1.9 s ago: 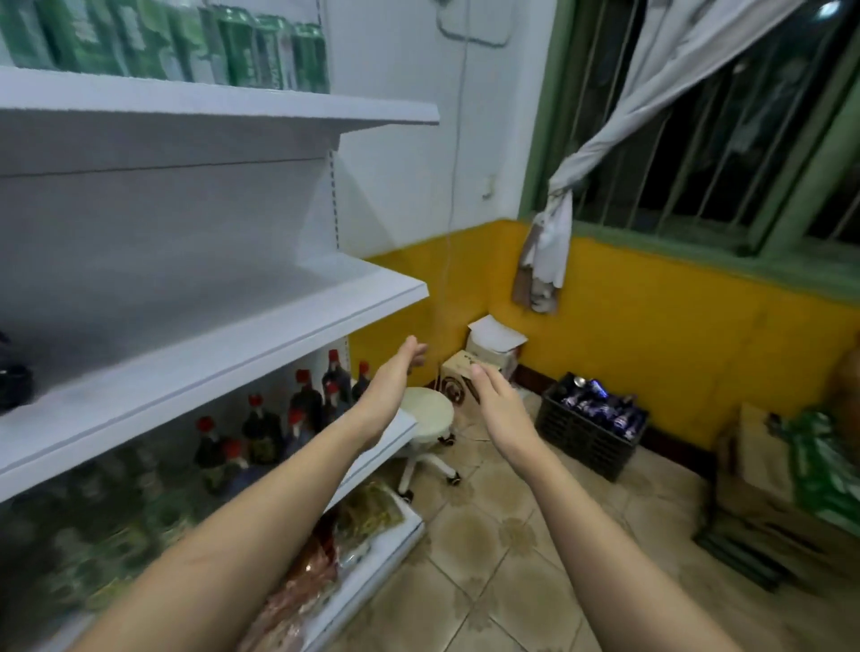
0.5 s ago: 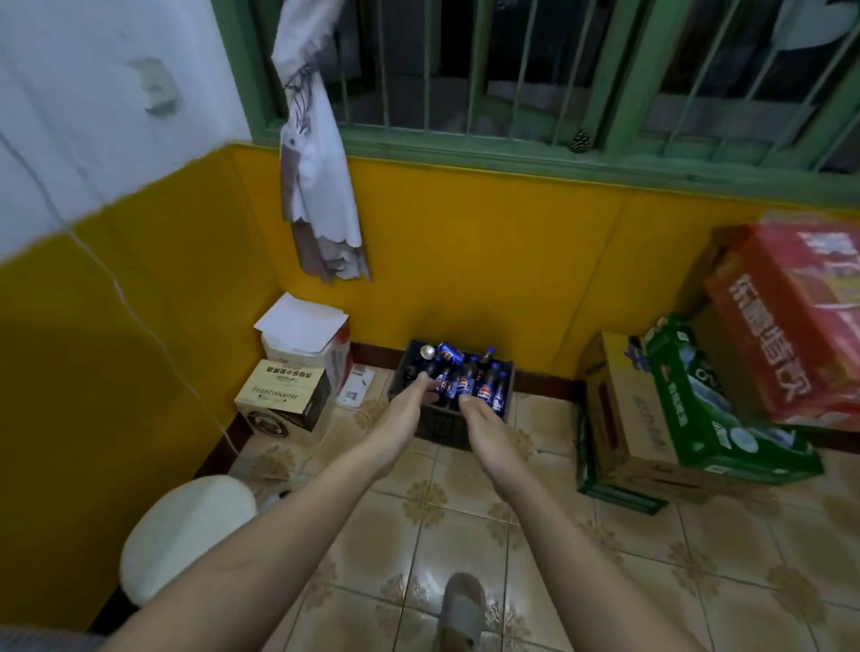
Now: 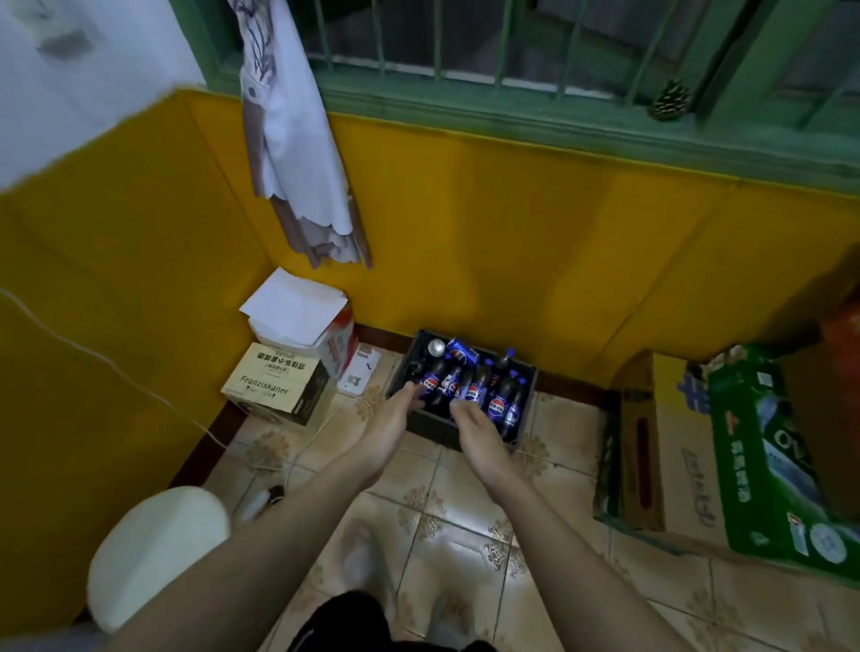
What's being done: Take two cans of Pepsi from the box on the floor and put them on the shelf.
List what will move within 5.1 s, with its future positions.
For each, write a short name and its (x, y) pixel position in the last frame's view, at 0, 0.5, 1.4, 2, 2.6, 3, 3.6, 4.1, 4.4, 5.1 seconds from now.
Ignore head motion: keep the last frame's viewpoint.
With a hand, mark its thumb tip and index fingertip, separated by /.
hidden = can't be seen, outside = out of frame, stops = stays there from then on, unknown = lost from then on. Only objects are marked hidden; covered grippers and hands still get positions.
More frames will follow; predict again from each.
blue Pepsi can: (435, 350) (435, 350) (437, 346) (423, 353) (392, 295) (360, 250) (347, 296) (167, 568) outside hidden
blue Pepsi can: (462, 352) (462, 352) (459, 348) (457, 344) (438, 316) (413, 267) (385, 277) (216, 469) outside hidden
left hand: (408, 380)/(427, 384) (413, 330)/(422, 341) (434, 341)/(423, 351) (424, 339)/(425, 344) (382, 290)/(407, 292) (373, 240)/(383, 257) (329, 278)/(347, 283) (95, 598)/(152, 525) unknown
right hand: (456, 396)/(447, 397) (442, 346)/(443, 355) (462, 355)/(473, 345) (457, 353)/(457, 328) (435, 296)/(443, 309) (400, 246)/(406, 247) (375, 244)/(365, 243) (172, 448)/(139, 441) outside unknown

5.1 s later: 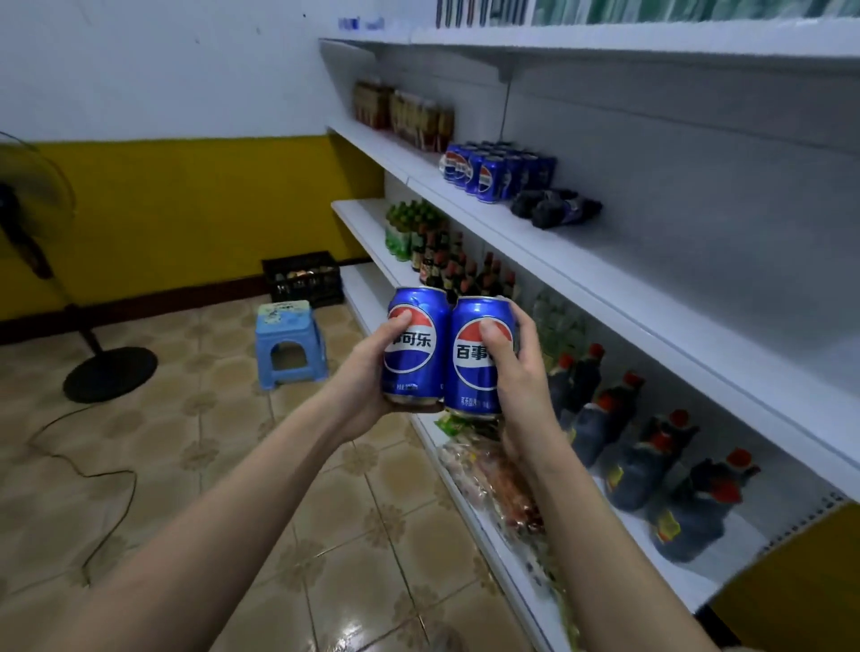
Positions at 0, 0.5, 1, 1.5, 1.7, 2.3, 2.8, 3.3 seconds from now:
blue Pepsi can: (415, 345) (400, 205) (371, 169) (400, 159) (415, 164) (440, 166) stops
blue Pepsi can: (480, 356) (449, 209) (406, 173) (426, 166) (441, 166) (442, 159) (446, 165) (448, 166)
left hand: (417, 317)/(436, 335) (416, 194)/(411, 204) (378, 159)/(382, 165) (403, 151)/(408, 157) (419, 157)/(422, 162) (436, 172)/(448, 160) (432, 176)/(440, 150) (429, 169)/(441, 150)
right hand: (478, 325)/(492, 301) (442, 185)/(448, 185) (399, 154)/(411, 156) (421, 154)/(434, 151) (435, 159)/(455, 153) (437, 164)/(459, 151) (440, 175)/(459, 169) (441, 174)/(462, 174)

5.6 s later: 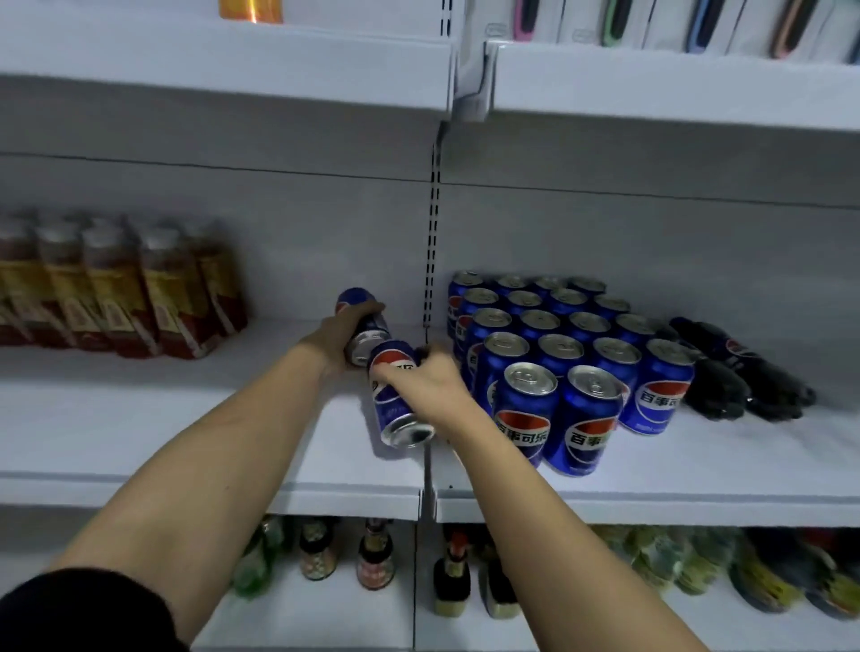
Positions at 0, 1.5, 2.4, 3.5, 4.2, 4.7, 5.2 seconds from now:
blue Pepsi can: (361, 324) (718, 358) (692, 431) (722, 457) (722, 457) hidden hidden
blue Pepsi can: (399, 394) (772, 442) (732, 428) (729, 435) (729, 435) hidden hidden
left hand: (392, 310)/(383, 326) (712, 359)/(671, 293) (670, 436)/(652, 359) (790, 369)/(743, 328) outside outside outside
right hand: (375, 373)/(408, 359) (748, 397)/(734, 383) (701, 428)/(708, 374) (783, 375)/(747, 362) outside unknown

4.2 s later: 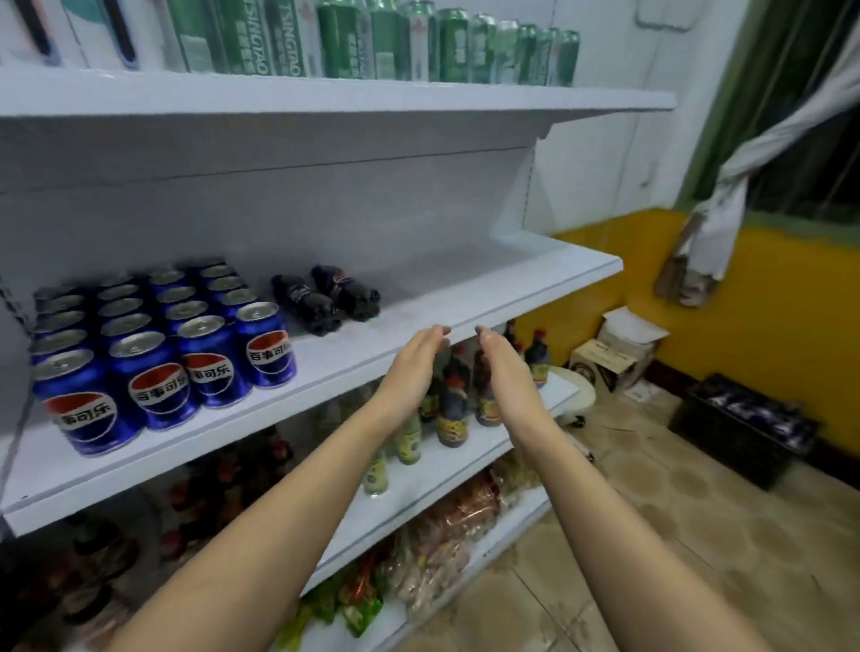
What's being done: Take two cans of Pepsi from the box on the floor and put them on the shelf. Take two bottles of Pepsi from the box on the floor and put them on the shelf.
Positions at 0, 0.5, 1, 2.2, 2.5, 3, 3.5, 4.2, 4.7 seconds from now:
Pepsi bottle with blue cap: hidden hidden hidden (763, 413) (763, 413) (763, 413) (763, 410) (758, 398) (793, 324)
Pepsi bottle with blue cap: hidden hidden hidden (786, 424) (786, 424) (786, 424) (787, 422) (793, 405) (829, 328)
left hand: (438, 326)/(454, 327) (742, 369)/(744, 378) (794, 361)/(800, 369) (828, 313)/(825, 325) (818, 320)/(818, 330) (796, 366)/(795, 369) (778, 417)/(753, 414) (772, 402)/(752, 396) (799, 313)/(789, 326)
right hand: (481, 326)/(474, 320) (789, 401)/(763, 393) (822, 383)/(801, 383) (858, 320)/(845, 326) (837, 327)/(828, 335) (817, 378)/(815, 382) (781, 419)/(789, 428) (785, 400)/(794, 405) (829, 311)/(820, 330)

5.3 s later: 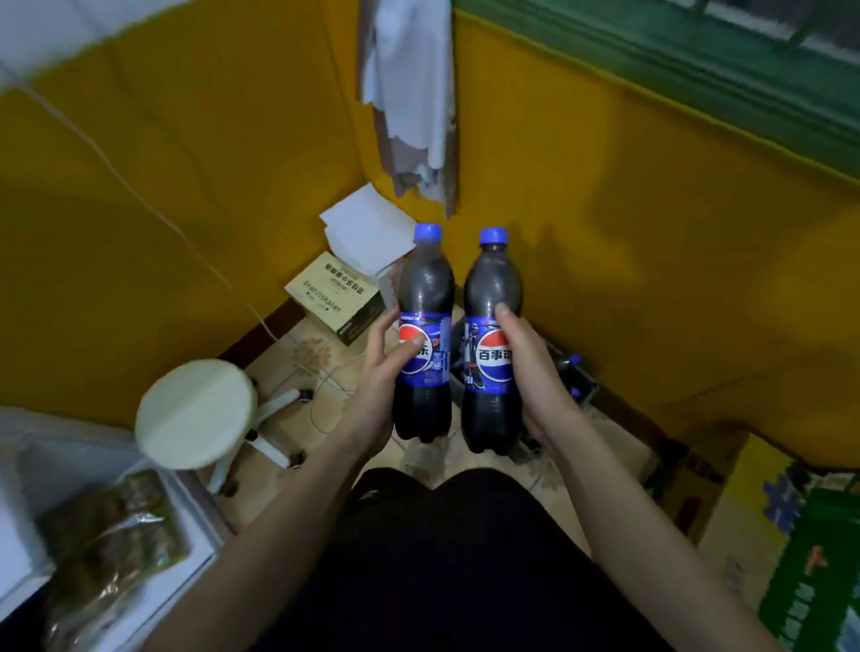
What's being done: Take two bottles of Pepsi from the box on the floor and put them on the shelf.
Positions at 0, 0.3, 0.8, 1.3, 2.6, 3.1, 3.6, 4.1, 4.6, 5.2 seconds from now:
Pepsi bottle with blue cap: (423, 339) (266, 415) outside hidden hidden hidden hidden hidden hidden hidden
Pepsi bottle with blue cap: (492, 345) (365, 390) outside hidden hidden hidden hidden hidden hidden hidden
left hand: (424, 341)/(412, 312) (257, 421)/(239, 389) outside unknown
right hand: (492, 305)/(474, 314) (346, 355)/(341, 355) outside unknown

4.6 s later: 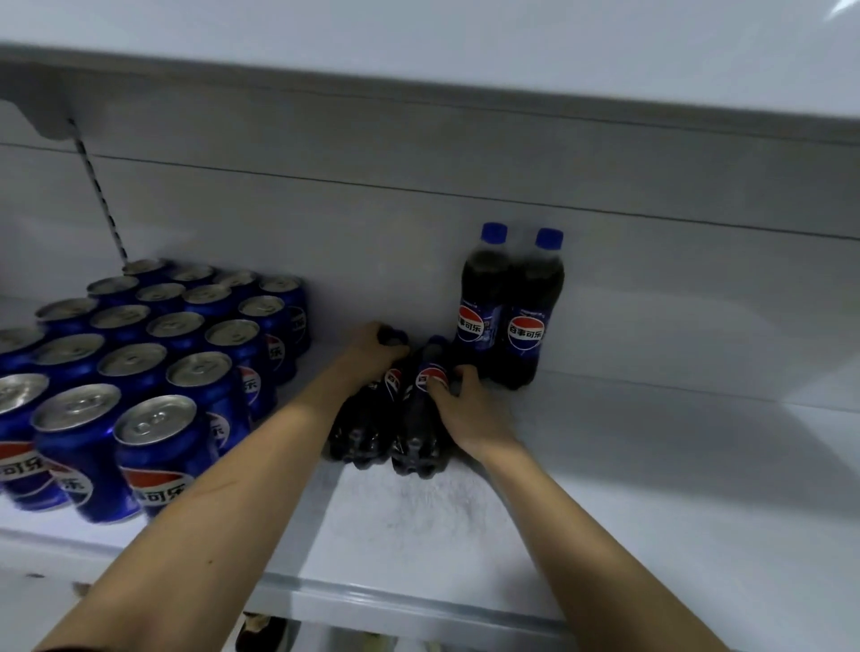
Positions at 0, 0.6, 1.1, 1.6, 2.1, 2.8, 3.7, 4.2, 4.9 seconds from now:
dark Pepsi bottle: (368, 414) (384, 397) (384, 397) hidden hidden hidden hidden hidden hidden
left hand: (407, 351)/(398, 341) (463, 325)/(455, 313) outside unknown
right hand: (437, 371)/(450, 363) (495, 369)/(502, 372) outside unknown

